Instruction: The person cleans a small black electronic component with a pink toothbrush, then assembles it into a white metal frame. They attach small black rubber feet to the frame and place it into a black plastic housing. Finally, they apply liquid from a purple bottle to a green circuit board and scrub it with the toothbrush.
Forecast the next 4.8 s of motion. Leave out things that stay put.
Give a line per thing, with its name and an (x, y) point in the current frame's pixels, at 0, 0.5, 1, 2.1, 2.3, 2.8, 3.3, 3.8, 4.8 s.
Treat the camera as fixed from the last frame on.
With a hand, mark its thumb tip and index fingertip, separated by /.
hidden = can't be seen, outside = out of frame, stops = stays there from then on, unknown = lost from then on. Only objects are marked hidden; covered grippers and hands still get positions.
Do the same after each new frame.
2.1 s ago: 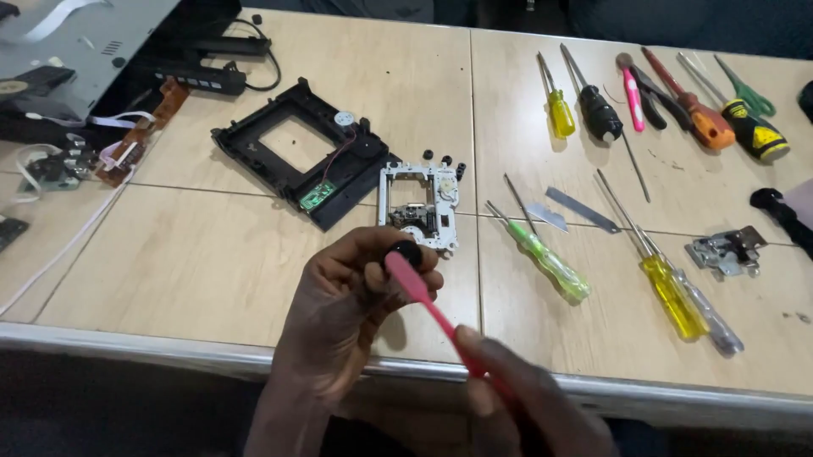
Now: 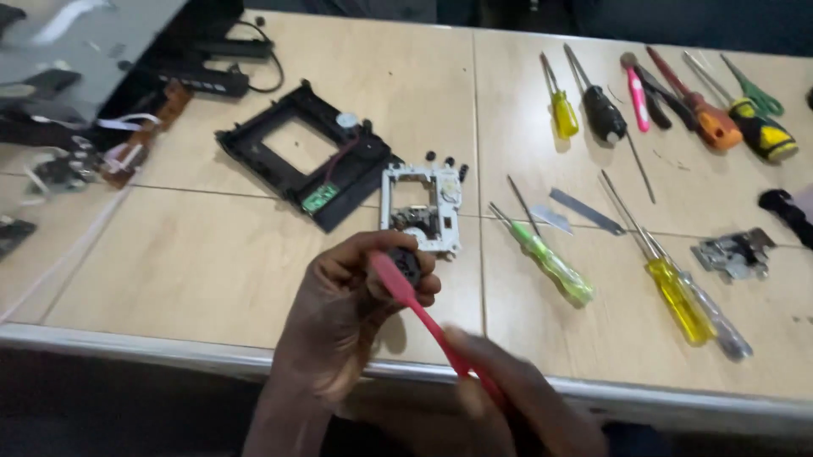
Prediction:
pink-red toothbrush: (438, 333) (451, 314) (430, 322) (505, 283) (508, 287) (502, 294) (495, 301) stops
round black spindle motor: (403, 265) (402, 262) (405, 266) (405, 232) (407, 231) (371, 249) (373, 289) hidden hidden
left hand: (390, 281)/(410, 248) (374, 276)/(413, 242) (391, 274)/(415, 253) (405, 244)/(412, 221) (399, 236)/(412, 221) (340, 258)/(377, 226) (356, 302)/(392, 247) (361, 348)/(401, 257) (425, 416)/(444, 439)
right hand: (481, 413)/(453, 343) (470, 389)/(456, 323) (467, 369)/(447, 329) (521, 292)/(523, 279) (519, 295)/(522, 282) (427, 239)/(414, 220) (367, 303)/(344, 297) (375, 359)/(343, 339) (423, 338)/(402, 308)

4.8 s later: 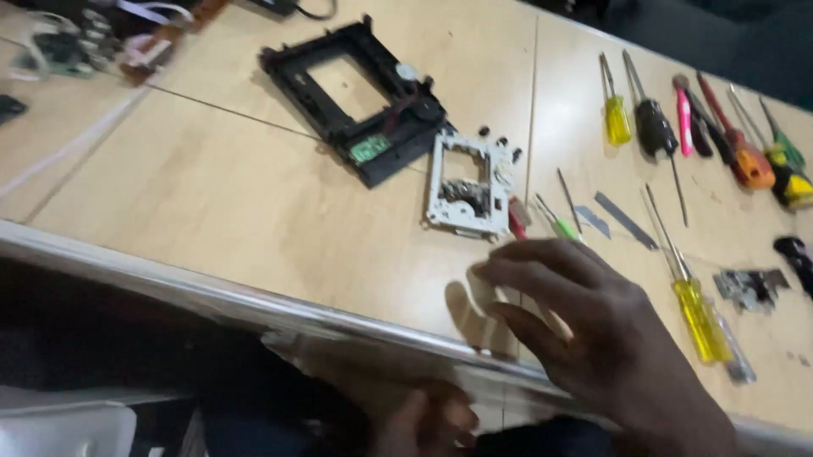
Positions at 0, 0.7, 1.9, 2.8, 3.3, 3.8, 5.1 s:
round black spindle motor: hidden (493, 263) (461, 198) (464, 205) stops
left hand: (437, 383)/(452, 408) (391, 285)/(386, 261) (415, 225)/(404, 202) (412, 228)/(402, 208) (413, 236)/(400, 203) (420, 241)/(406, 207) (422, 238)/(408, 203)
right hand: (495, 306)/(479, 272) (505, 284)/(478, 249) (480, 220)/(451, 184) (475, 229)/(446, 195) (470, 225)/(449, 196) (461, 226)/(449, 209) (479, 207)/(476, 215)

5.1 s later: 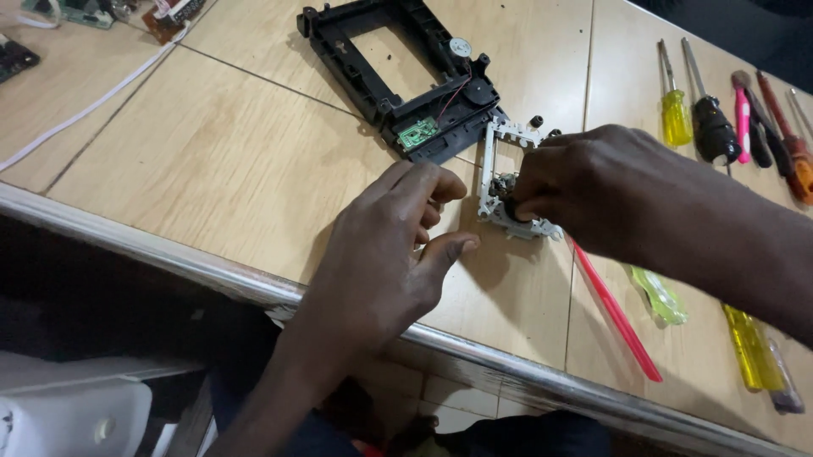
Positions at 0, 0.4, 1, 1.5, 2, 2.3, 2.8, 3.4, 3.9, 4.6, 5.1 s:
round black spindle motor: (514, 207) (521, 207) (521, 207) (521, 207) (521, 207) (521, 207) (521, 207) (521, 207) (521, 207) (536, 228) (527, 249)
white metal frame: (514, 180) (514, 180) (514, 180) (514, 180) (514, 180) (514, 180) (514, 180) (514, 180) (520, 183) (520, 184) (501, 194)
left hand: (477, 245)/(463, 204) (479, 239)/(465, 205) (486, 258)/(482, 199) (486, 263)/(485, 197) (485, 263)/(486, 200) (486, 261)/(487, 200) (484, 262)/(485, 202) (502, 257)/(482, 164) (523, 232)/(500, 164) (504, 208)/(491, 162) (493, 199)/(488, 189)
right hand: (534, 211)/(528, 218) (579, 201)/(565, 181) (570, 244)/(544, 210) (577, 267)/(540, 264) (584, 283)/(556, 309) (607, 269)/(563, 274) (587, 284)/(570, 255) (589, 222)/(585, 201) (565, 231)/(572, 209) (586, 236)/(600, 211) (581, 243)/(602, 220)

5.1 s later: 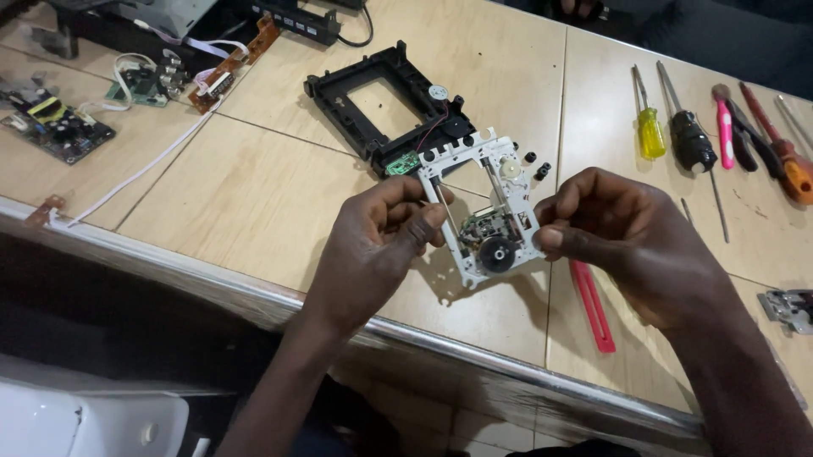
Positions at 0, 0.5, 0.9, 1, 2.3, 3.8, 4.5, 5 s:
round black spindle motor: (497, 255) (417, 272) (405, 276) (404, 277) stops
white metal frame: (483, 212) (447, 231) (442, 235) (444, 236) (447, 241) stops
small black rubber foot: (545, 168) (545, 168) (545, 168) (545, 168) (468, 148) (454, 165) (455, 171) (442, 196)
left hand: (443, 209)/(449, 204) (414, 185)/(438, 190) (414, 181)/(443, 191) (417, 182)/(448, 190) (421, 183)/(451, 189) stops
right hand: (541, 246)/(556, 224) (473, 294)/(495, 273) (548, 232)/(543, 220) (577, 177)/(575, 164) (471, 161)/(458, 141) (460, 168)/(448, 149) (464, 168)/(446, 162) (466, 168)/(452, 159)

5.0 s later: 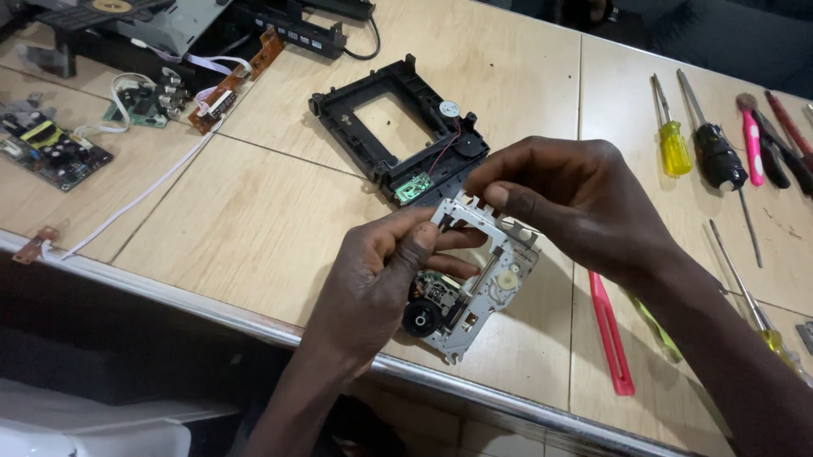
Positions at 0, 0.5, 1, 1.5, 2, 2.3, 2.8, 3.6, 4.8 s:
round black spindle motor: (422, 317) (357, 279) (388, 293) (462, 311) (485, 322) (486, 320) (492, 321) stops
white metal frame: (466, 277) (382, 220) (420, 239) (499, 269) (523, 279) stops
small black rubber foot: (459, 229) (446, 251) (511, 201) (595, 137) (527, 187) (520, 193) (519, 195) (521, 193) (517, 205)
left hand: (439, 220)/(471, 215) (340, 193)/(362, 194) (375, 196)/(410, 182) (474, 215)/(497, 227) (493, 221)/(514, 222) (492, 223)/(518, 215) (495, 225)/(520, 215) stops
right hand: (486, 201)/(470, 189) (475, 228)/(456, 204) (469, 272)/(441, 233) (589, 145)/(587, 129) (532, 198)/(519, 179) (522, 206)/(511, 187) (516, 207)/(520, 191) (525, 194)/(518, 184) (519, 207)/(509, 203)

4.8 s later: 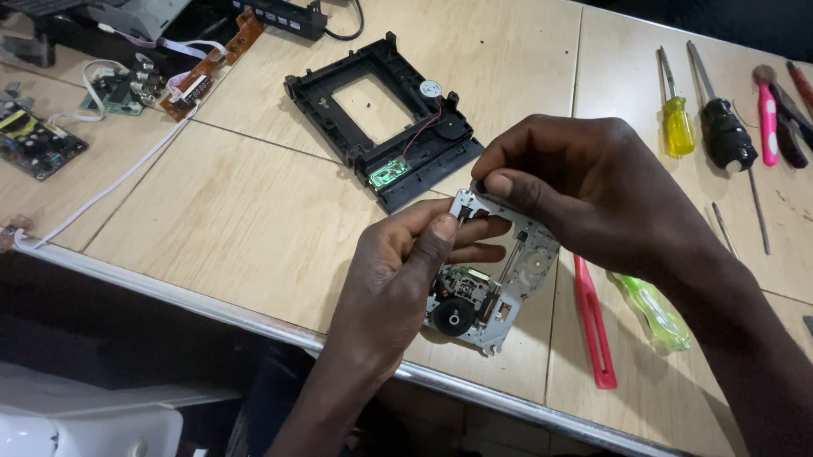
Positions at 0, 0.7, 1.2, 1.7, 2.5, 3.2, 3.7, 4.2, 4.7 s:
round black spindle motor: (453, 316) (454, 318) (449, 311) (447, 301) (483, 314) (540, 371) (552, 372) (562, 366) (560, 372)
white metal frame: (489, 268) (489, 271) (477, 259) (466, 246) (487, 253) (511, 305) (502, 307) (505, 301) (513, 307)
small black rubber foot: (480, 187) (481, 194) (548, 102) (548, 197) (549, 328) (589, 342) (590, 329) (593, 327) (596, 341)
left hand: (457, 215)/(490, 201) (458, 217)/(494, 204) (439, 213)/(473, 198) (417, 206)/(444, 212) (406, 219)/(469, 194) (414, 285)/(546, 216) (417, 332)/(515, 180) (430, 326)/(513, 180) (432, 312)/(531, 193)
right hand: (482, 189)/(476, 185) (489, 208)/(465, 192) (543, 110)/(549, 86) (550, 343)/(562, 328) (555, 336)/(568, 315) (601, 352)/(599, 324) (604, 341)/(598, 317) (611, 341)/(602, 317) (604, 356)/(616, 339)

